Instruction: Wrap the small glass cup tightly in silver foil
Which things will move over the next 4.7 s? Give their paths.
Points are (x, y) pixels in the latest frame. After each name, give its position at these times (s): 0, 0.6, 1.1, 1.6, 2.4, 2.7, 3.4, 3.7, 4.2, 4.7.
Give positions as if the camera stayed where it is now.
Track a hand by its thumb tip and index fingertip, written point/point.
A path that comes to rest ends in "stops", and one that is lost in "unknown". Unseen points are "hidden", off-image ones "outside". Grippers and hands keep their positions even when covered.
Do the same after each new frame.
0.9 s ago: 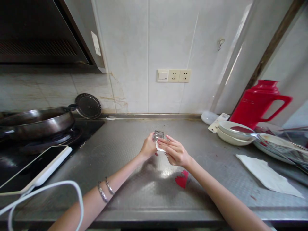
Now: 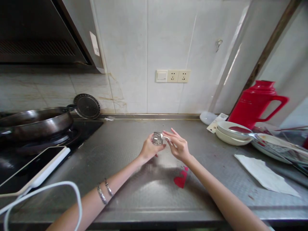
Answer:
small clear glass cup: (157, 139) (155, 140) (157, 139) (157, 140) (159, 143) (158, 143) (159, 144) stops
small folded white tissue: (167, 138) (160, 134) (164, 132) (163, 132) (166, 135) (165, 137) (166, 136) (160, 142) (159, 145) (159, 144)
left hand: (166, 145)/(160, 136) (164, 140)/(162, 140) (164, 155)/(157, 128) (164, 151)/(156, 132) (166, 153)/(159, 136) (166, 153)/(159, 135) (166, 154)/(160, 136) (165, 154)/(160, 137) (164, 155)/(162, 140) (165, 154)/(161, 137)
right hand: (169, 142)/(162, 137) (157, 151)/(158, 131) (158, 144)/(158, 135) (163, 136)/(158, 135) (166, 139)/(160, 133) (166, 141)/(160, 135) (166, 139)/(161, 134) (166, 145)/(157, 140) (165, 147)/(156, 142) (166, 148)/(156, 142)

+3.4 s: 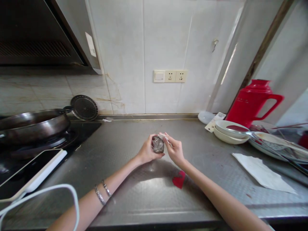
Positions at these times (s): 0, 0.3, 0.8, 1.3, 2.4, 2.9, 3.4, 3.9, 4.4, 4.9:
small folded white tissue: (164, 137) (158, 143) (157, 145) (157, 145) (158, 145) (160, 142) (160, 142) (158, 145) (159, 144) (164, 139)
left hand: (165, 155)/(158, 137) (163, 154)/(159, 137) (162, 156)/(160, 140) (163, 155)/(159, 137) (164, 152)/(158, 140) (163, 149)/(158, 138) (164, 149)/(158, 140) (162, 151)/(158, 142) (164, 152)/(159, 142) (165, 148)/(163, 146)
right hand: (164, 140)/(158, 135) (164, 146)/(154, 140) (163, 147)/(154, 143) (163, 148)/(154, 143) (164, 148)/(155, 143) (164, 147)/(156, 140) (164, 146)/(156, 140) (163, 148)/(154, 144) (163, 147)/(155, 142) (166, 142)/(159, 136)

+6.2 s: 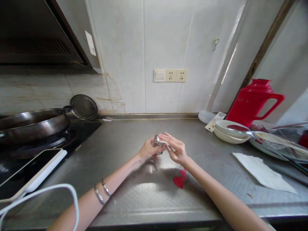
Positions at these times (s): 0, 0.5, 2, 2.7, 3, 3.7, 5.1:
small folded white tissue: (162, 142) (167, 133) (162, 133) (161, 136) (158, 141) (161, 136) (160, 140)
left hand: (166, 148)/(164, 142) (165, 148)/(162, 141) (165, 150)/(156, 133) (164, 154)/(158, 136) (165, 153)/(160, 137) (164, 155)/(159, 137) (165, 150)/(157, 137)
right hand: (166, 146)/(159, 140) (167, 136)/(163, 136) (159, 140)/(157, 137) (162, 139)/(157, 138) (162, 145)/(154, 139) (163, 140)/(158, 138) (163, 142)/(155, 138)

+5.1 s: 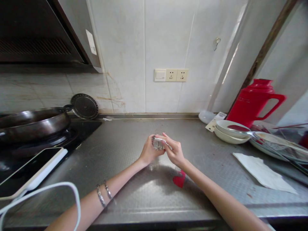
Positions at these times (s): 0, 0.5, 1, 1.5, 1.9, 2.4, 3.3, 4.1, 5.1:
small clear glass cup: (158, 143) (158, 142) (155, 139) (158, 145) (157, 140) (158, 141) (155, 137) (155, 137) (155, 141)
small folded white tissue: (160, 140) (163, 134) (161, 138) (157, 141) (155, 145) (166, 129) (159, 140) (156, 145) (159, 134)
left hand: (165, 149)/(158, 137) (167, 149)/(157, 136) (164, 145)/(156, 136) (166, 152)/(163, 140) (163, 150)/(159, 137) (167, 149)/(159, 136) (163, 145)/(157, 137) (162, 145)/(156, 137) (163, 140)/(162, 140)
right hand: (163, 142)/(156, 138) (164, 139)/(159, 135) (164, 141)/(157, 137) (162, 145)/(153, 139) (160, 148)/(151, 143) (169, 133)/(164, 130) (163, 142)/(157, 137) (161, 149)/(151, 144) (158, 153)/(156, 132)

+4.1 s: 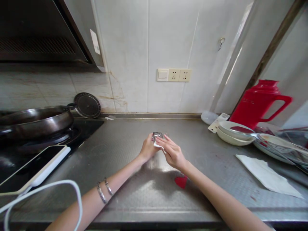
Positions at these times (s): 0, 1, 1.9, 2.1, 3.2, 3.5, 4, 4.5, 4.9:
small clear glass cup: (157, 137) (157, 141) (159, 140) (158, 140) (159, 142) (159, 142) (162, 146) stops
small folded white tissue: (158, 145) (161, 134) (166, 136) (164, 136) (163, 135) (166, 134) (161, 139) (164, 141) (159, 137)
left hand: (164, 145)/(158, 137) (165, 140)/(163, 140) (166, 152)/(156, 131) (164, 150)/(156, 131) (167, 150)/(158, 135) (166, 150)/(158, 135) (167, 155)/(164, 137) (168, 155)/(165, 140) (170, 154)/(164, 141)
right hand: (163, 149)/(154, 144) (160, 153)/(158, 132) (158, 144)/(156, 139) (162, 138)/(157, 136) (164, 138)/(159, 137) (169, 135)/(165, 139) (164, 142)/(157, 139) (167, 138)/(163, 142) (164, 140)/(157, 137)

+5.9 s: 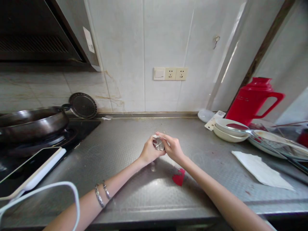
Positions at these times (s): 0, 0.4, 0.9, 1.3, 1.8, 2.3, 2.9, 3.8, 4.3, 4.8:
small clear glass cup: (158, 143) (156, 140) (158, 143) (156, 140) (155, 138) (153, 136) (155, 138) (156, 141) (159, 143) (158, 145)
small folded white tissue: (157, 136) (155, 143) (155, 137) (154, 145) (162, 131) (156, 138) (158, 132) (161, 133) (162, 131) (154, 138)
left hand: (166, 151)/(161, 140) (164, 147)/(159, 139) (166, 149)/(162, 138) (161, 149)/(158, 139) (165, 144)/(159, 137) (162, 141)/(156, 136) (163, 145)/(158, 134) (163, 152)/(156, 130) (166, 154)/(159, 134) (164, 151)/(162, 138)
right hand: (161, 139)/(155, 135) (160, 143)/(152, 141) (162, 140)/(155, 137) (160, 148)/(151, 146) (167, 132)/(163, 130) (162, 139)/(157, 139) (160, 138)/(156, 132) (161, 135)/(157, 134) (164, 132)/(163, 138) (160, 141)/(153, 137)

